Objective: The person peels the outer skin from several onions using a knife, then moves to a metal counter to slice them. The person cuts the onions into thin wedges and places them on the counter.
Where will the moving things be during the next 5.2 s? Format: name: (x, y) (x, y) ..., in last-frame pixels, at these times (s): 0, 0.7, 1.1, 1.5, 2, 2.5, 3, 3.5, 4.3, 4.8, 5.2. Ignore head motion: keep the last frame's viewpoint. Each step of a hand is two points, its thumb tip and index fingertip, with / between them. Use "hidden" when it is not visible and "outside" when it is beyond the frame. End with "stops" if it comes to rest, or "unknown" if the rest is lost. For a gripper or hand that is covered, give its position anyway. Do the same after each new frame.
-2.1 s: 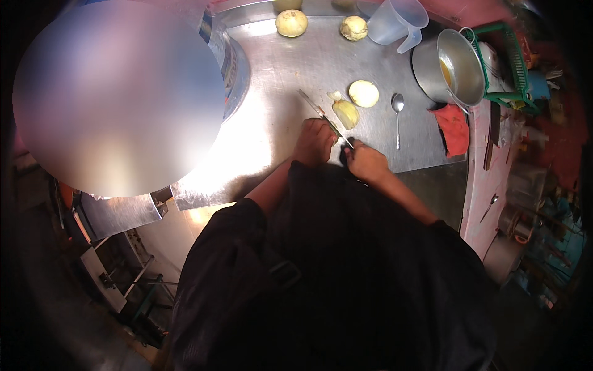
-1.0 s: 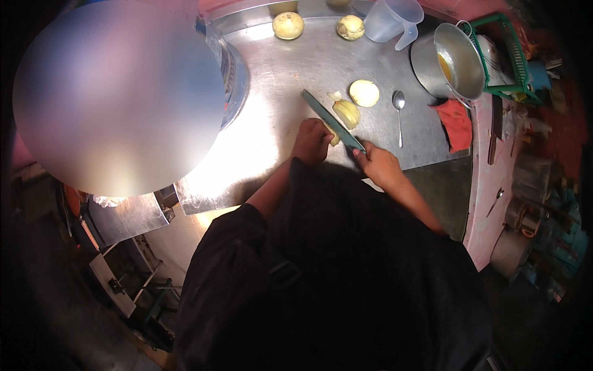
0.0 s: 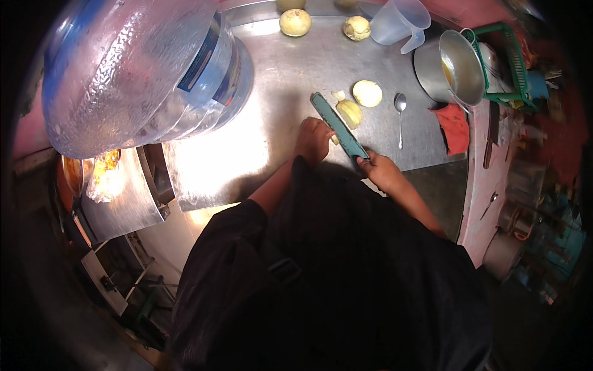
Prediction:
teal kitchen knife: (343, 131) (341, 110) (331, 145) (341, 132) (345, 122) (338, 126) (326, 111) (324, 117) (323, 111) (334, 124) (330, 115)
partly sliced onion half: (334, 137) (336, 131) (344, 123) (344, 123) (344, 123) (344, 123) (344, 123) (344, 123) hidden hidden hidden
peeled onion half: (367, 93) (367, 93) (368, 89) (348, 73) (298, 122) (326, 128) (328, 127) (328, 129) stops
left hand: (332, 132)/(327, 133) (337, 124)/(335, 122) (372, 105)/(384, 86) (351, 88)/(353, 61) (290, 127)/(289, 109) (327, 126)/(325, 121) (329, 128)/(325, 124) stops
right hand: (359, 158)/(363, 157) (353, 140)/(356, 138) (343, 159)/(347, 155) (352, 152)/(355, 156) (358, 148)/(360, 147) (358, 153)/(365, 149) (342, 137)/(349, 136) (344, 145)/(353, 143) (340, 134)/(349, 138) (352, 148)/(361, 152) (351, 137)/(356, 141)

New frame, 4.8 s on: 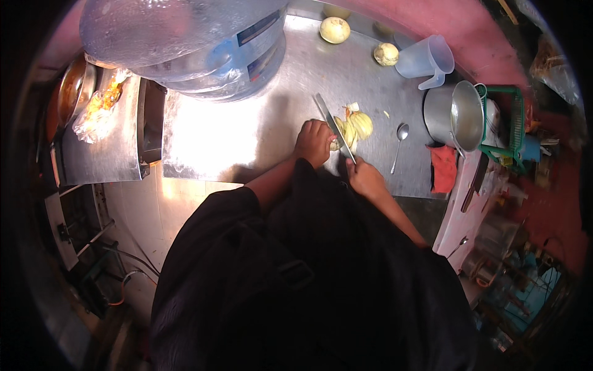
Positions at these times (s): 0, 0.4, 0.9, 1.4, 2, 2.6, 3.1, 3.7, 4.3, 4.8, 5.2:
teal kitchen knife: (337, 133) (337, 123) (328, 122) (344, 125) (333, 125) (336, 131) (348, 122) (337, 138) (359, 127) (342, 125) (343, 124)
peeled onion half: (333, 142) (331, 140) (329, 143) (332, 137) (333, 141) (332, 141) (336, 135) (355, 132) stops
large peeled onion: (335, 30) (335, 30) (335, 30) (335, 30) (335, 30) (335, 30) (335, 30) (322, 33) (325, 120) (332, 123) (335, 123)
left hand: (332, 137)/(328, 134) (331, 135)/(327, 133) (331, 137)/(327, 135) (336, 125)/(335, 121) (331, 136)/(328, 135) (332, 136)/(328, 135) (338, 117)/(336, 114) (327, 42)/(327, 20) (330, 135)/(323, 102) (328, 134)/(323, 116) (332, 132)/(329, 115)
right hand: (349, 159)/(354, 166) (351, 149)/(354, 154) (338, 148)/(344, 154) (354, 148)/(357, 152) (342, 150)/(346, 157) (345, 157)/(348, 165) (353, 150)/(351, 165) (344, 162)/(342, 171) (364, 156)/(359, 162) (356, 153)/(359, 158) (358, 151)/(361, 159)

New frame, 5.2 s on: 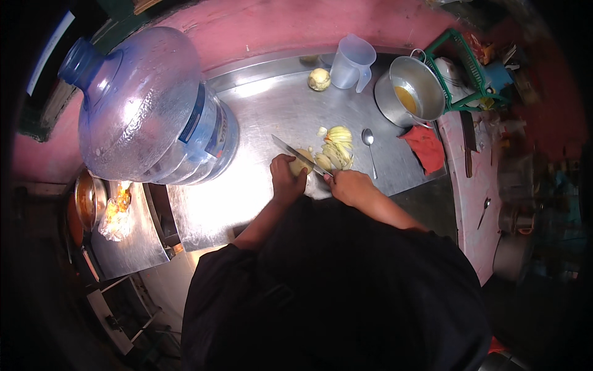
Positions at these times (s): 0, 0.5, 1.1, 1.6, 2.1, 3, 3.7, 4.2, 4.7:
teal kitchen knife: (306, 160) (306, 159) (295, 158) (298, 166) (287, 159) (311, 170) stops
large peeled onion: (301, 162) (297, 162) (297, 162) (297, 162) (294, 159) (277, 148) (304, 180) stops
left hand: (304, 170)/(293, 158) (291, 137)/(282, 127) (297, 120)/(288, 109) (295, 131)/(288, 120) (292, 173)/(288, 156) (285, 143)/(273, 135) (306, 176)/(303, 171) stops
right hand: (327, 176)/(336, 181) (319, 170)/(330, 177) (315, 169)/(327, 177) (313, 175)/(323, 179) (303, 173)/(311, 181) (326, 186)/(333, 196) (333, 191)/(339, 191) (330, 186)/(339, 188) (330, 196)/(329, 190)

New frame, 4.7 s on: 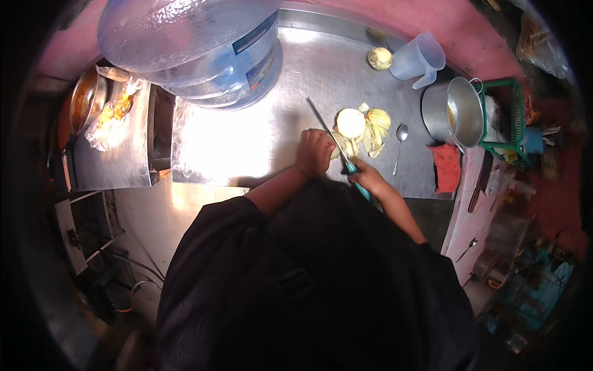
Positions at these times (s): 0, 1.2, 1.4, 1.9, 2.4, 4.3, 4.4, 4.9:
teal kitchen knife: (337, 144) (344, 154) (343, 158) (343, 153) (336, 141) (343, 146) (342, 148) (337, 141)
right hand: (347, 173)/(347, 168) (369, 185)/(375, 192) (363, 189)/(370, 194) (367, 184)/(373, 189) (351, 170)/(356, 177) (362, 174)/(363, 172) (362, 176)/(364, 173) (355, 162)/(358, 169)

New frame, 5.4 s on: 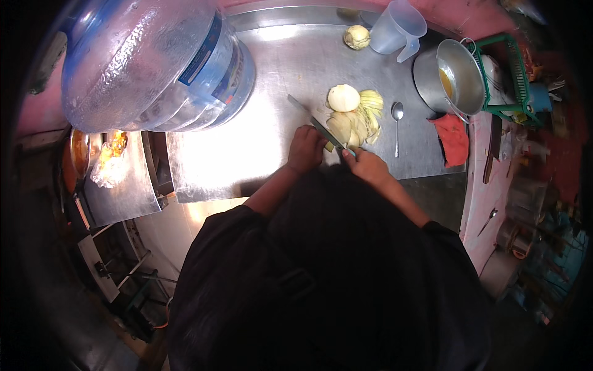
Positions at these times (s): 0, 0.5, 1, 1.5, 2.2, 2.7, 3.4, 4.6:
teal kitchen knife: (324, 130) (321, 132) (341, 146) (324, 131) (332, 155) (336, 142) (332, 138) (317, 126)
large peeled onion: (327, 144) (325, 145) (323, 145) (325, 146) (343, 126) stops
pale onion half: (344, 97) (344, 97) (344, 97) (344, 97) (345, 97) (276, 113) (303, 140) (320, 139)
left hand: (324, 140)/(321, 137) (322, 140)/(318, 140) (323, 139)/(319, 138) (325, 140)/(320, 139) (348, 107)/(354, 88) (285, 117)/(276, 103) (303, 152)/(297, 138) (318, 138)/(313, 136)
right hand: (345, 150)/(353, 156) (341, 154)/(353, 160) (368, 170)/(370, 182) (342, 153)/(353, 161) (347, 167)/(350, 172) (359, 164)/(359, 175) (352, 161)/(354, 164) (337, 150)/(346, 152)

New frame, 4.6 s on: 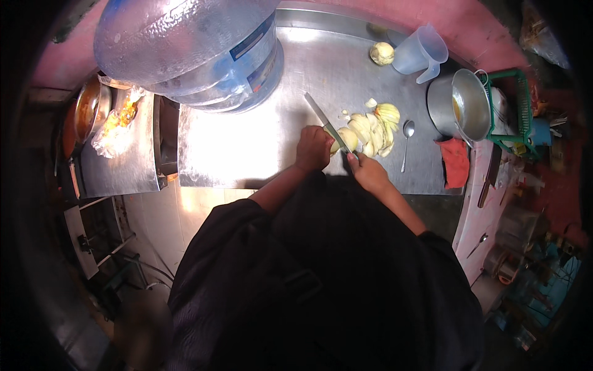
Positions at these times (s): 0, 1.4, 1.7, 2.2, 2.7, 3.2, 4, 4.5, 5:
teal kitchen knife: (332, 130) (331, 138) (332, 136) (335, 132) (345, 130) (333, 129) (341, 144) (329, 128) (338, 141)
left hand: (331, 142)/(327, 138) (330, 144)/(326, 140) (328, 144)/(324, 139) (329, 143)/(327, 139) (330, 132)/(329, 126) (331, 141)/(329, 138) (332, 142)/(328, 142) (333, 141)/(328, 140) (302, 137)/(300, 133)
right hand: (349, 155)/(356, 160) (350, 166)/(356, 170) (356, 160)/(361, 169) (351, 151)/(352, 171) (364, 157)/(366, 166) (350, 153)/(355, 162) (363, 170)/(366, 179) (345, 155)/(351, 167) (360, 170)/(359, 179)

